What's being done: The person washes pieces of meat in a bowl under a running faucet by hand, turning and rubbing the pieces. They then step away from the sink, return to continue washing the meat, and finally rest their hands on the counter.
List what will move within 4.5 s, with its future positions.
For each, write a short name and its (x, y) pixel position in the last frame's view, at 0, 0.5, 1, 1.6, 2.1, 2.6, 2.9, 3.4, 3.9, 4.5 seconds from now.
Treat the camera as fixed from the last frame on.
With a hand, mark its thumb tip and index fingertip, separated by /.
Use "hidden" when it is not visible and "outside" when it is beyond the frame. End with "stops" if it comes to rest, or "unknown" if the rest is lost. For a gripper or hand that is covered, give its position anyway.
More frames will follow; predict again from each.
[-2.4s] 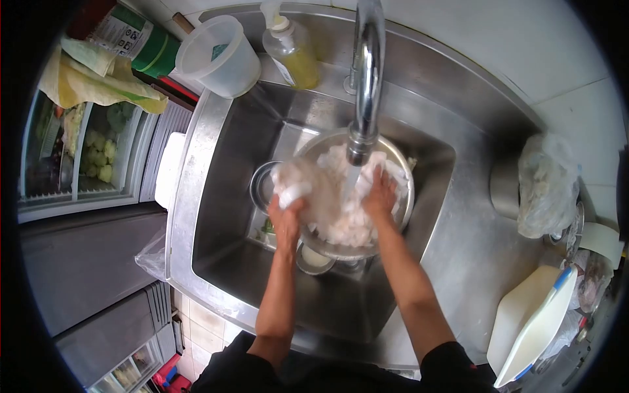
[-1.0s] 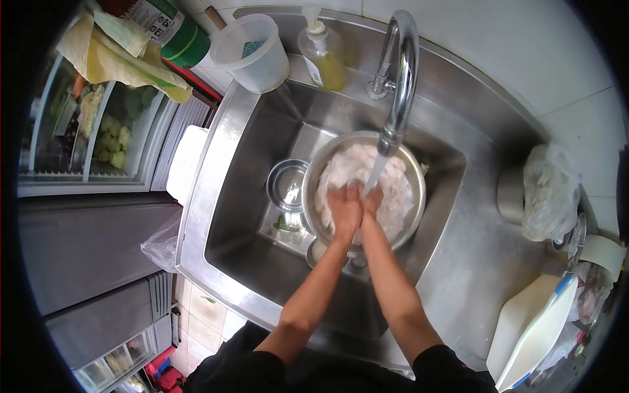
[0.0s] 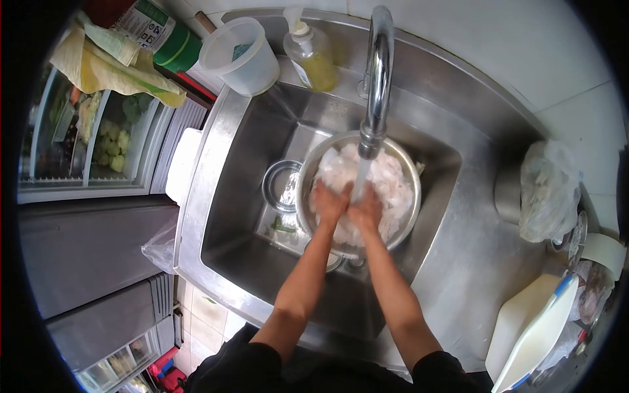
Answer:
pale pink raw meat pieces: (354, 185) (353, 186) (351, 194) (357, 206) (357, 203) (357, 205) (355, 203) (349, 207) (346, 206) (348, 213)
left hand: (351, 186)/(317, 176) (364, 179)/(341, 177) (336, 188)/(348, 183) (348, 190)/(359, 189) (346, 184)/(350, 186) (339, 182)/(349, 179) (338, 183)/(350, 178) (332, 201)/(351, 189) (329, 199)/(347, 188) (328, 228)/(352, 212)
right hand: (349, 205)/(370, 183) (345, 207)/(364, 183) (344, 196)/(359, 178) (358, 189)/(380, 185) (353, 189)/(374, 178) (347, 192)/(365, 181) (347, 180)/(358, 167) (344, 183)/(372, 169) (337, 187)/(360, 165) (351, 179)/(361, 181)

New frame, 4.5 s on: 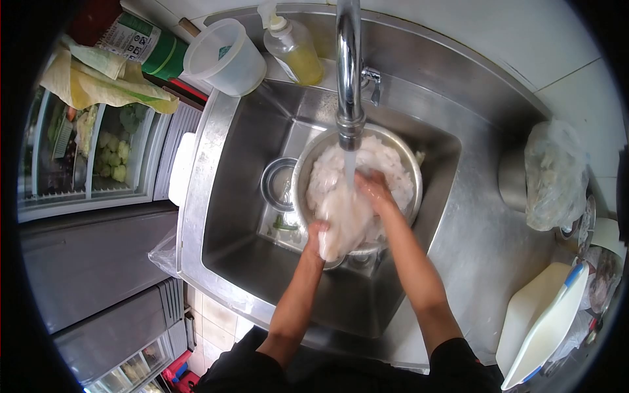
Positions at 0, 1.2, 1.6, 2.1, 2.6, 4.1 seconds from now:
pale pink raw meat pieces: (346, 208) (354, 194) (365, 193) (377, 177) (373, 179) (371, 180)
left hand: (325, 224)/(350, 206) (366, 211)/(337, 176) (346, 177)/(346, 175) (360, 185)/(362, 183) (355, 191)/(353, 182) (351, 198)/(346, 190)
right hand: (346, 173)/(359, 175) (358, 181)/(362, 172) (371, 182)/(378, 171) (390, 172)/(398, 165) (378, 177)/(386, 167) (378, 173)/(384, 164)

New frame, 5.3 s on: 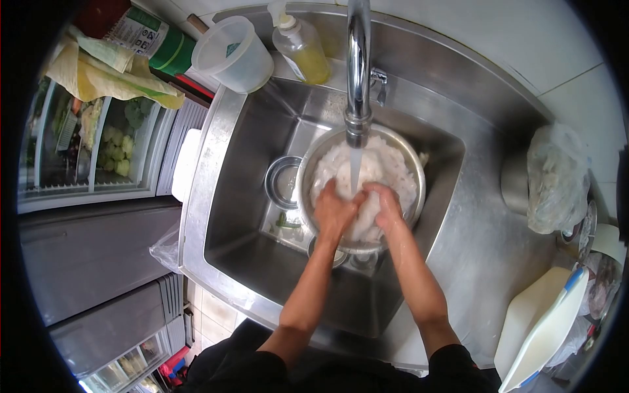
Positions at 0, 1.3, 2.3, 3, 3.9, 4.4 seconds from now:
left hand: (362, 196)/(332, 180) (338, 190)/(350, 190) (344, 195)/(340, 198) (328, 298)/(323, 290) (351, 350)/(334, 328) (314, 358)/(313, 336)
right hand: (367, 185)/(365, 182) (341, 214)/(344, 198) (429, 254)/(456, 240) (431, 255)/(454, 241) (383, 362)/(426, 334) (399, 355)/(425, 344)

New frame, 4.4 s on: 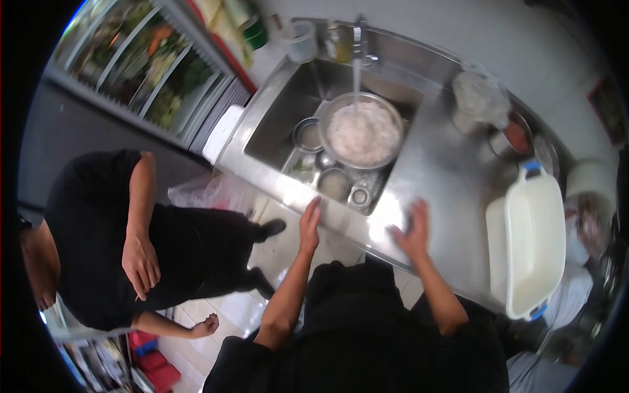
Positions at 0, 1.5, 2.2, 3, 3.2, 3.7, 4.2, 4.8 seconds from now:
left hand: (318, 210)/(319, 199) (270, 265)/(278, 268) (292, 296)/(290, 297) (294, 293)/(293, 292) (296, 295)/(295, 293) (290, 285)/(289, 285) (288, 280)/(288, 282) (278, 227)/(282, 230)
right hand: (391, 226)/(411, 207) (373, 176)/(382, 167) (400, 184)/(422, 173) unknown

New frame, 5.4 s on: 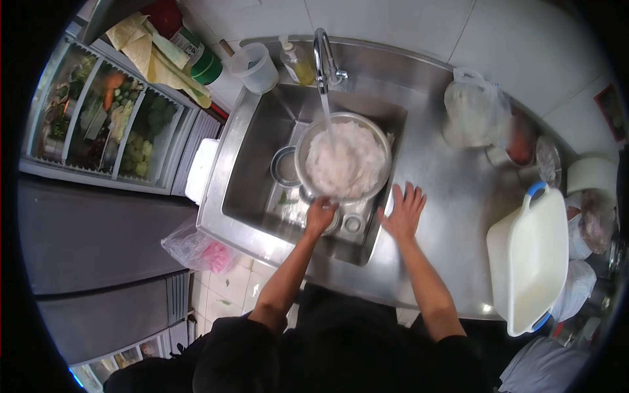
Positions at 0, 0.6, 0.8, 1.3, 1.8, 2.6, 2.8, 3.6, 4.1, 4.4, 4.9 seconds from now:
pale pink raw meat pieces: (343, 161) (342, 157) (341, 157) (341, 157) (343, 159) (344, 159) (340, 160) (335, 166) (335, 171) stops
left hand: (335, 205)/(327, 198) (347, 181)/(341, 162) (343, 177)/(335, 159) (345, 182)/(337, 164) (342, 162)/(318, 164) (337, 162)/(338, 162) (334, 163)/(335, 161) (327, 158)/(330, 157) (331, 163)/(330, 160) (333, 170)/(331, 167) (336, 172)/(329, 168)
right hand: (383, 210)/(398, 185) (383, 208)/(396, 183) (382, 208)/(397, 184) (382, 208)/(397, 184) (382, 208)/(397, 183) (383, 205)/(398, 183) (352, 169)/(360, 159) (323, 137)/(337, 141) (324, 144)/(333, 143) (321, 147)/(334, 148) (329, 146)/(338, 148)

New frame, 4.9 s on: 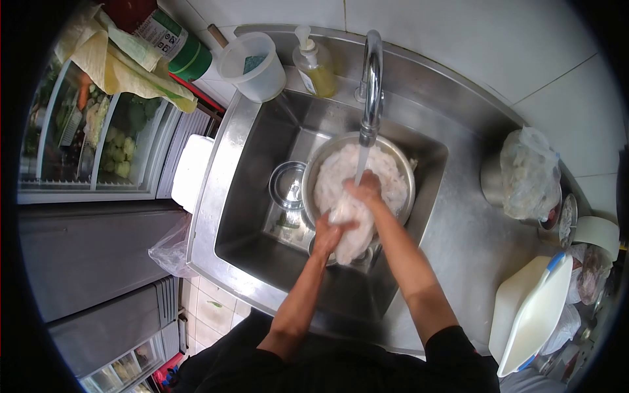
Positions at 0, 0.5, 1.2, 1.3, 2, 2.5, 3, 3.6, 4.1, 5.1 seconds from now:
pale pink raw meat pieces: (353, 216) (354, 216) (349, 215) (349, 215) (349, 213) (355, 203) (359, 193) (356, 191) (351, 193) (352, 196)
left hand: (356, 222)/(346, 210) (358, 224)/(347, 211) (350, 223)/(342, 207) (348, 221)/(341, 207) (348, 217)/(340, 207) (341, 187)/(345, 186) (357, 174)/(348, 172) (348, 168)/(359, 171) (334, 179)/(349, 174) (335, 199)/(346, 188)
right hand: (347, 182)/(356, 182) (348, 183)/(357, 185) (348, 181)/(348, 190) (348, 183)/(351, 188) (347, 189)/(357, 182) (355, 201)/(360, 195) (355, 201)/(363, 177) (353, 193)/(358, 172) (347, 185)/(362, 166) (358, 187)/(364, 176)

